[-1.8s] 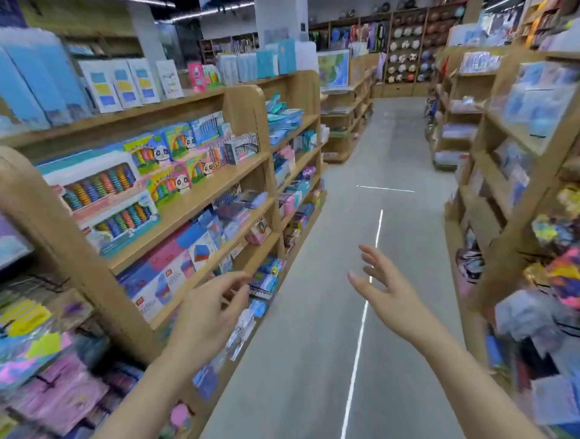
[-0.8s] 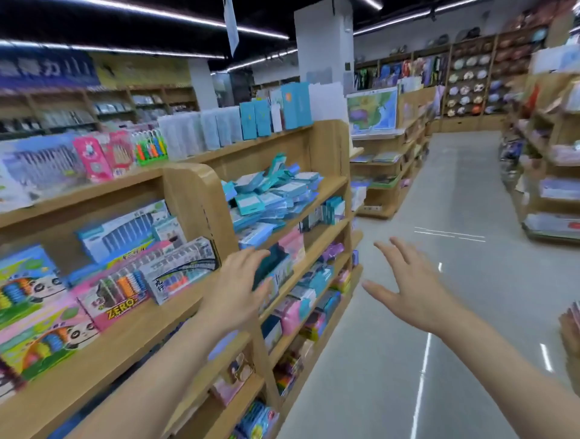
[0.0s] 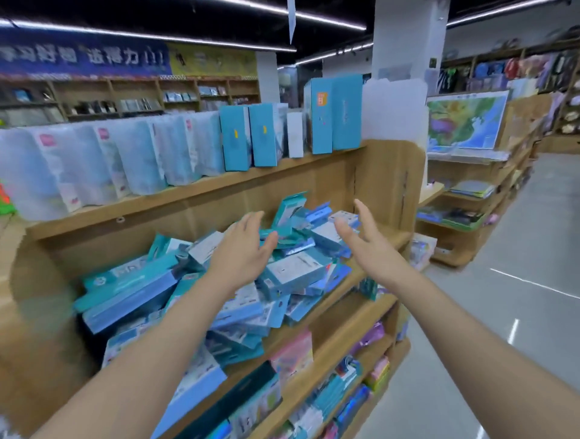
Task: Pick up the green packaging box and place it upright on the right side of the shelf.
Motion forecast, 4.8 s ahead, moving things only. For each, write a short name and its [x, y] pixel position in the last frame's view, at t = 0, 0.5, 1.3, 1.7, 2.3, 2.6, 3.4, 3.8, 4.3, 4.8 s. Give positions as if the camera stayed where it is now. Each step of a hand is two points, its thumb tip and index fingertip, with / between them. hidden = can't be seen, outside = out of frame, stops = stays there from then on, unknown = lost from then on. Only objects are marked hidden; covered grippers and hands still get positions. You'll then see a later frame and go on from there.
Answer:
green geometry kit box: [290, 213] [298, 206] [291, 185] [319, 184] [364, 193] [365, 202] [348, 206] [345, 210] [348, 205] [342, 193]
blue area-learning box: hidden [349, 215] [349, 215] [349, 215] [344, 215] [339, 219] [308, 222] [317, 212] stops
left hand: [276, 230]/[262, 211] [300, 204]/[285, 189] [282, 174]/[279, 176] [329, 173]/[322, 174] [353, 220]/[342, 213] [339, 221]/[336, 215] [297, 198]/[290, 195] [328, 209]/[322, 209] [348, 187]/[340, 184] [340, 181]/[334, 174]
right hand: [337, 217]/[356, 195] [344, 190]/[337, 195] [310, 185]/[305, 182] [331, 206]/[329, 168] [367, 200]/[376, 175] [366, 209]/[375, 180] [353, 211]/[355, 185] [351, 216]/[352, 189] [356, 213]/[360, 188] [354, 202]/[351, 185]

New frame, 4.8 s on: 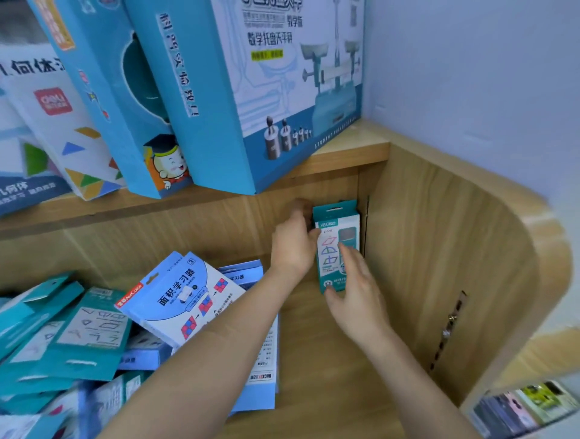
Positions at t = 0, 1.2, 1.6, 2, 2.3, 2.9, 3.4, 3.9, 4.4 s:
blue area-learning box: [183, 303] [193, 300] [210, 329] [309, 349] [346, 346] [344, 317] [337, 314] [307, 305] [238, 265]
blue area-learning box: [241, 273] [241, 273] [241, 273] [241, 273] [241, 273] [245, 286] [246, 275] [231, 300] [231, 305]
left hand: [317, 227]/[309, 208] [186, 318]/[142, 292] [171, 379]/[126, 316] [192, 418]/[194, 372] outside/[209, 393] [238, 289]/[234, 273] [236, 269]/[229, 251] [231, 290]/[226, 279] [209, 310]/[220, 279]
right hand: [327, 286]/[340, 243] [320, 281]/[323, 238] [256, 369]/[271, 299] [302, 383]/[311, 353] [335, 371]/[352, 354] [347, 330]/[357, 318] [343, 322]/[352, 311] [314, 312]/[322, 296] [253, 274]/[257, 255]

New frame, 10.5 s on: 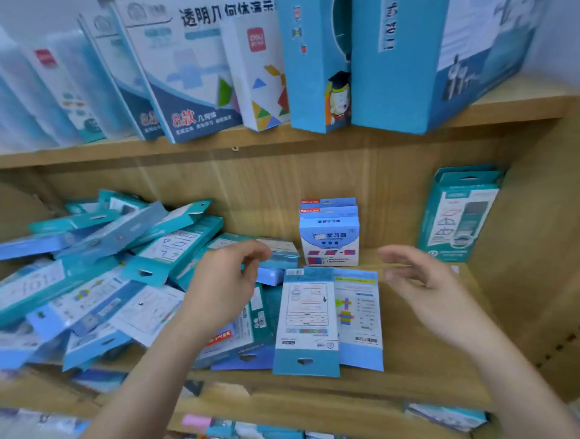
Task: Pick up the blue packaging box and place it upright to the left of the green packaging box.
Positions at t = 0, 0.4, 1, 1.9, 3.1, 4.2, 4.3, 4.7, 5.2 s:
green geometry kit box: [174, 249] [174, 249] [182, 208] [232, 256] [281, 302] [472, 282] [471, 275] [463, 255] [458, 229]
light blue box with wireframe cubes: [152, 314] [152, 314] [152, 314] [152, 314] [166, 294] [387, 212] [390, 214] [397, 227] [401, 220]
left hand: [253, 262]/[270, 257] [182, 280]/[189, 263] [118, 205]/[125, 203] [114, 252]/[150, 261] [93, 269]/[104, 268] [374, 181]/[376, 183] [381, 184]/[383, 185] [388, 199]/[390, 183] [434, 220]/[445, 167]
right hand: [384, 276]/[376, 255] [289, 282]/[279, 254] [247, 260]/[241, 219] [218, 321]/[238, 256] [286, 350]/[293, 268] [441, 322]/[489, 280] [440, 312]/[491, 271] [428, 277]/[510, 244] [430, 260]/[498, 233]

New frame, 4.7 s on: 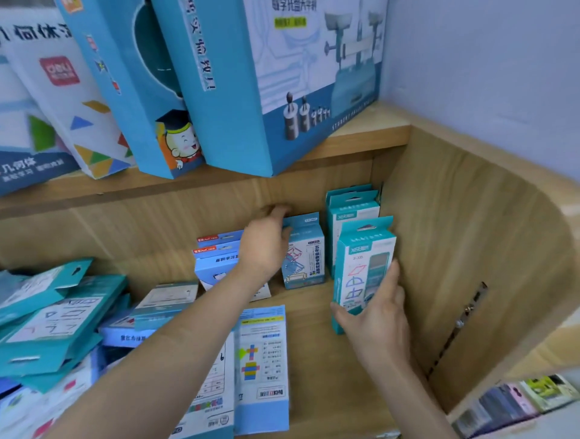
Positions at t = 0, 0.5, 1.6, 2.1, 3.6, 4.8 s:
green geometry kit box: [362, 272] [356, 245] [360, 246] stops
light blue box with wireframe cubes: [303, 252] [303, 215] stops
light blue box with wireframe cubes: [210, 394] [210, 394] [210, 394] [210, 394] [167, 370] [310, 257]
left hand: [286, 226]/[287, 209] [330, 243]/[330, 191] [283, 260]/[285, 233] [280, 251]/[282, 228] [45, 381]/[76, 369] [237, 266]/[221, 226]
right hand: [331, 304]/[394, 258] [335, 281]/[386, 247] [354, 266]/[374, 218] [348, 287]/[352, 245] outside/[188, 356] [283, 285]/[330, 259]

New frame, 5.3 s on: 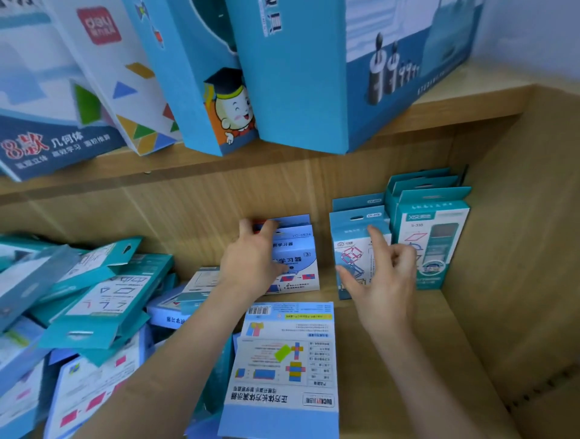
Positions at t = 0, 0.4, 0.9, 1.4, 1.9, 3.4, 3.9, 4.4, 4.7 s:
light blue box with wireframe cubes: [32, 281] [32, 281] [32, 281] [32, 281] [54, 283] [90, 363] [209, 346] [396, 272] [377, 266]
left hand: [287, 264]/[272, 223] [293, 262]/[282, 220] [172, 290]/[187, 283] outside/[15, 401] outside outside outside/[85, 399] [361, 326]/[336, 289] [364, 301]/[349, 271]
right hand: [340, 269]/[374, 229] [347, 263]/[376, 217] [289, 308]/[285, 273] [137, 361]/[129, 338] outside outside [97, 406]/[109, 329] [379, 319]/[399, 266] [387, 287]/[399, 248]

